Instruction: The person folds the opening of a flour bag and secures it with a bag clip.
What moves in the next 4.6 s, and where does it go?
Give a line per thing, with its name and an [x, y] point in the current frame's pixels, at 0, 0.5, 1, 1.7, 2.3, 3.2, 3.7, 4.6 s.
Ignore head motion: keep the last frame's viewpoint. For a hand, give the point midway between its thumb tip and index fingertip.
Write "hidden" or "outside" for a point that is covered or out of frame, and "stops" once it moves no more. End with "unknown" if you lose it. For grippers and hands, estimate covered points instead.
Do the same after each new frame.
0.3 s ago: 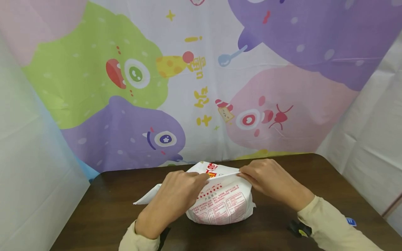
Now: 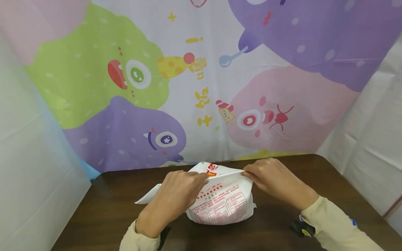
blue piano-pattern bag clip: [354, 223] [354, 223] [354, 223] [354, 223] [354, 223] [354, 223] [354, 223] [311, 218]
left hand: [200, 182] [198, 181] [196, 181] [191, 182] [188, 183] stops
right hand: [241, 173] [241, 172] [242, 173] [244, 172] [248, 172] [281, 186] [301, 201] [314, 210]

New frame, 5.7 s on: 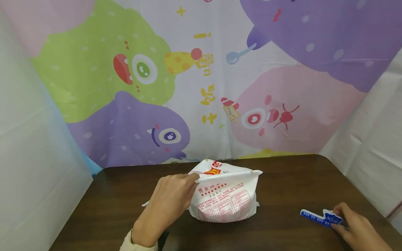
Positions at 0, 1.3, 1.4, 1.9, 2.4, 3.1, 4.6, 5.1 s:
blue piano-pattern bag clip: [323, 218] [326, 198] [324, 197] [310, 200] [295, 200] [249, 191] [231, 168] [223, 169]
left hand: [193, 182] [193, 182] [193, 182] [193, 182] [193, 182] [192, 182] [198, 167] [198, 168]
right hand: [325, 215] [328, 202] [323, 202] [310, 202] [295, 201] [254, 185] [237, 167] [231, 167]

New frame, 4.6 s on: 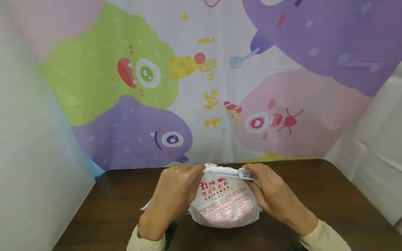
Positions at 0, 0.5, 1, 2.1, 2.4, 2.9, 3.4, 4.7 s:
blue piano-pattern bag clip: [234, 174] [228, 175] [229, 175] [238, 173] [239, 169] [246, 166] [252, 171] [250, 167]
left hand: [200, 171] [200, 172] [197, 177] stops
right hand: [239, 172] [234, 172] [237, 172] [241, 171] [242, 168] [248, 166] [250, 171] [252, 172]

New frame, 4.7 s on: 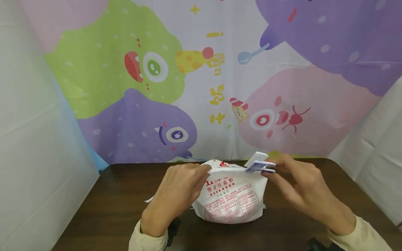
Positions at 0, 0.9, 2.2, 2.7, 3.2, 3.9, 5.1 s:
blue piano-pattern bag clip: [259, 164] [242, 159] [238, 166] [235, 170] [233, 172] [231, 171] [234, 166]
left hand: [203, 173] [204, 173] [203, 174] [204, 174] [203, 175] [203, 174] [195, 171]
right hand: [261, 169] [249, 161] [244, 166] [245, 167] [245, 168] [243, 170] [240, 166]

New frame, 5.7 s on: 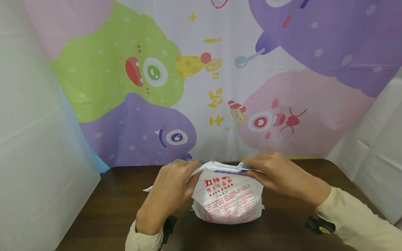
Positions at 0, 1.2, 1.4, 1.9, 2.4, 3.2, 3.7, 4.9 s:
blue piano-pattern bag clip: [231, 169] [229, 171] [231, 171] [233, 170] [232, 171] [231, 171] [234, 169] [237, 164]
left hand: [196, 172] [196, 174] [198, 173] [198, 172] [198, 172] [199, 172] [200, 162] [228, 188]

